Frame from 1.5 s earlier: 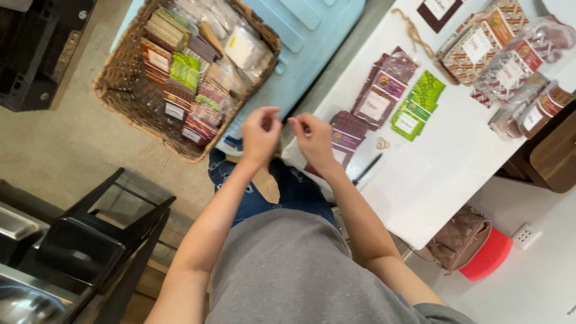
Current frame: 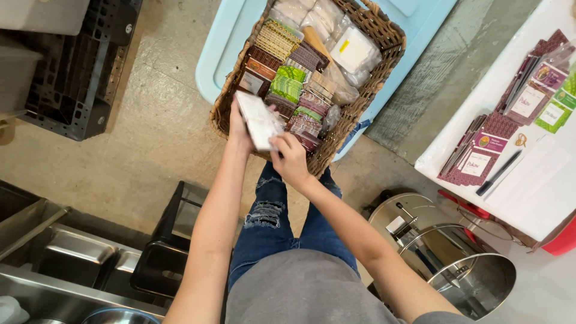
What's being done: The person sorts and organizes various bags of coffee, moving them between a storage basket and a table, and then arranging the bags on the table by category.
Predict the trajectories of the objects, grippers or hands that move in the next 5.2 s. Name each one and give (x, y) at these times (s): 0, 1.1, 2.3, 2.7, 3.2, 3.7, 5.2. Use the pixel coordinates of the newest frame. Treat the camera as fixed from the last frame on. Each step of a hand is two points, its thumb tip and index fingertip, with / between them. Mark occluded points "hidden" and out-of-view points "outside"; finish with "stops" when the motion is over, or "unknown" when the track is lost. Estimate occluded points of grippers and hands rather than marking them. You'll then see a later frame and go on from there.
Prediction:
red-brown zigzag Robusta pack: (259, 121) (369, 153) outside outside outside stops
yellow Sidlak packet stack: (276, 40) (276, 40) (276, 40) (276, 40) (276, 40) (276, 40) (256, 76)
brown and orange Dasig packets: (257, 71) (257, 71) (257, 71) (257, 71) (257, 71) (257, 71) (250, 90)
left hand: (237, 95)/(267, 102) (356, 154)/(357, 138) (526, 177)/(548, 164) (537, 138)/(553, 125) (522, 164)/(533, 160) (522, 216)/(533, 190) (254, 101)/(238, 77)
right hand: (272, 144)/(269, 141) (355, 160)/(370, 140) outside outside (543, 193)/(554, 188) (473, 172)/(467, 167) (264, 90)/(266, 63)

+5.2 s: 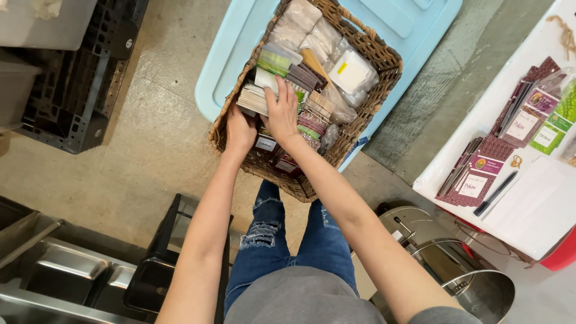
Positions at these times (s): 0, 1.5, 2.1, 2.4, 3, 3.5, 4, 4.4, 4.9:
yellow Sidlak packet stack: (255, 99) (280, 150) (267, 162) (259, 163) (256, 160) (295, 185) (306, 188) (316, 193) (395, 219)
brown and orange Dasig packets: (248, 112) (312, 150) (290, 160) (269, 157) (225, 162) (258, 173) (276, 182) (343, 203) (431, 237)
left hand: (252, 122)/(237, 99) (271, 121)/(287, 120) (288, 173)/(283, 152) (267, 173)/(266, 156) (220, 177)/(238, 152) (247, 184)/(269, 167) (265, 189)/(288, 169) (321, 211)/(326, 178) (398, 247)/(388, 202)
right hand: (262, 112)/(265, 88) (316, 140)/(319, 108) (313, 133)/(317, 115) (295, 154)/(294, 142) (329, 133)/(327, 129) (304, 172)/(308, 162) (352, 178)/(351, 178) (353, 210)/(372, 185) (432, 238)/(442, 227)

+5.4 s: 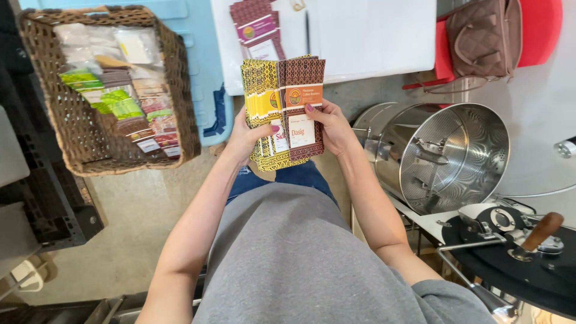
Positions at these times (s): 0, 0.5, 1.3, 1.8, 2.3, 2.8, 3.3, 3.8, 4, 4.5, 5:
yellow Sidlak packet stack: (264, 113) (313, 70) (342, 8) outside outside (379, 5) (383, 13) (377, 5) outside (377, 8) (382, 21)
brown and orange Dasig packets: (303, 108) (352, 78) (393, 26) (429, 7) (387, 29) (402, 6) stops
left hand: (283, 129)/(270, 104) (332, 88)/(321, 67) (341, 29)/(327, 2) (345, 10)/outside (348, 18)/outside outside (374, 13)/outside (389, 10)/outside (375, 32)/outside (372, 42)/outside (371, 51)/(367, 5)
right hand: (300, 105)/(299, 100) (355, 76)/(353, 68) (404, 19)/(397, 18) (433, 15)/(419, 1) (396, 22)/(398, 21) outside (394, 19)/(360, 14) outside (369, 17)/outside (370, 29)/outside (407, 2)/outside

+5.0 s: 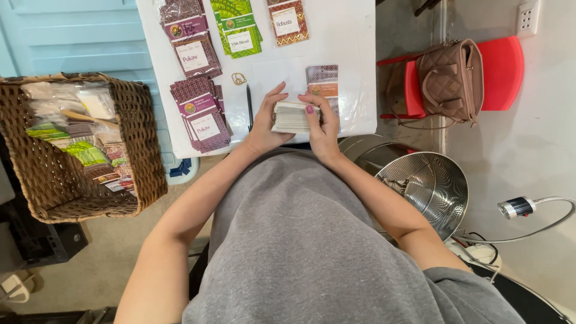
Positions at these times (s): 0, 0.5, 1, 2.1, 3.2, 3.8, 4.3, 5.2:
yellow Sidlak packet stack: (293, 117) (295, 122) (308, 85) (331, 7) (334, 37) stops
brown and orange Dasig packets: (323, 86) (323, 86) (323, 86) (323, 86) (319, 105) (287, 103) (277, 106) (270, 110)
dark brown Matahom packets: hidden hidden hidden hidden (307, 78) (267, 73) (291, 138) (301, 96)
left hand: (298, 130)/(287, 95) (297, 130)/(288, 102) (315, 107)/(298, 80) (300, 85)/(300, 76) (309, 105)/(310, 106) (289, 115)/(285, 98) (281, 122)/(284, 106) (266, 124)/(267, 106)
right hand: (310, 107)/(302, 99) (290, 146)/(307, 98) (300, 98)/(313, 72) (330, 3)/outside (322, 100)/(318, 93) (293, 114)/(294, 107) (291, 111)/(292, 107) (295, 116)/(301, 116)

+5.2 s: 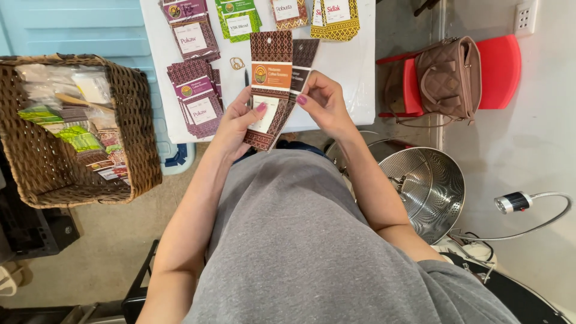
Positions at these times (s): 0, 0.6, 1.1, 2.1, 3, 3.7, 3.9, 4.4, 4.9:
brown and orange Dasig packets: (270, 87) (266, 89) (275, 90) (275, 83) (275, 83) (275, 83) (275, 83) (269, 82) (258, 72)
dark brown Matahom packets: (301, 72) (334, 77) (326, 89) (284, 120) (240, 99) (238, 95) (235, 104) (211, 88) (197, 69)
green rubber band: hidden hidden hidden (321, 76) (309, 83) stops
left hand: (265, 103)/(267, 85) (260, 104)/(259, 89) (283, 90)/(275, 74) (279, 132)/(288, 113) (248, 108)/(238, 91) (267, 100)/(240, 81) (255, 101)/(238, 90) (181, 76)/(232, 72) (181, 51)/(207, 50)
right hand: (295, 93)/(301, 94) (345, 87)/(349, 76) (335, 93)/(341, 85) (323, 58)/(321, 65) (318, 77)/(317, 75) (258, 116)/(249, 88) (266, 113)/(262, 96) (259, 98)/(284, 74) (257, 93)/(286, 53)

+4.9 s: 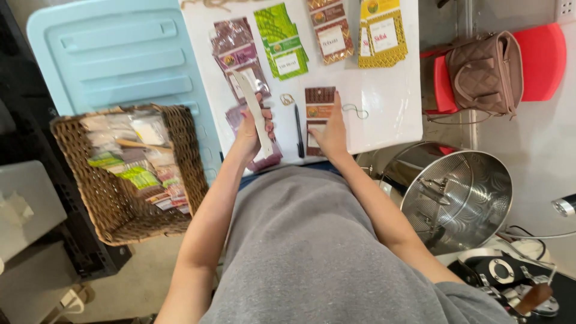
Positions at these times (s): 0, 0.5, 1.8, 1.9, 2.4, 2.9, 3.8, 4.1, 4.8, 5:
brown and orange Dasig packets: (320, 120) (295, 16) outside outside outside outside hidden hidden hidden hidden
dark brown Matahom packets: (254, 115) outside outside outside outside outside hidden hidden hidden hidden
banded bundle of green packets: (105, 162) (105, 162) (105, 162) (105, 162) (105, 162) (105, 162) (105, 162) (112, 173) (112, 200) (109, 207)
left hand: (245, 107)/(261, 96) outside (247, 131)/(240, 123) (250, 155)/(241, 147) (218, 210)/(205, 205) (151, 206)/(137, 201) (156, 192)/(156, 181) (155, 191)/(156, 181) (122, 206)/(103, 196) (126, 214)/(121, 207)
right hand: (310, 130)/(337, 91) (304, 30)/(305, 21) (248, 119)/(242, 114) (247, 137)/(239, 133) (200, 194)/(193, 194) (157, 204)/(150, 203) (116, 156)/(96, 142) (126, 168)/(109, 161) (123, 200)/(117, 199) (104, 203)/(103, 182)

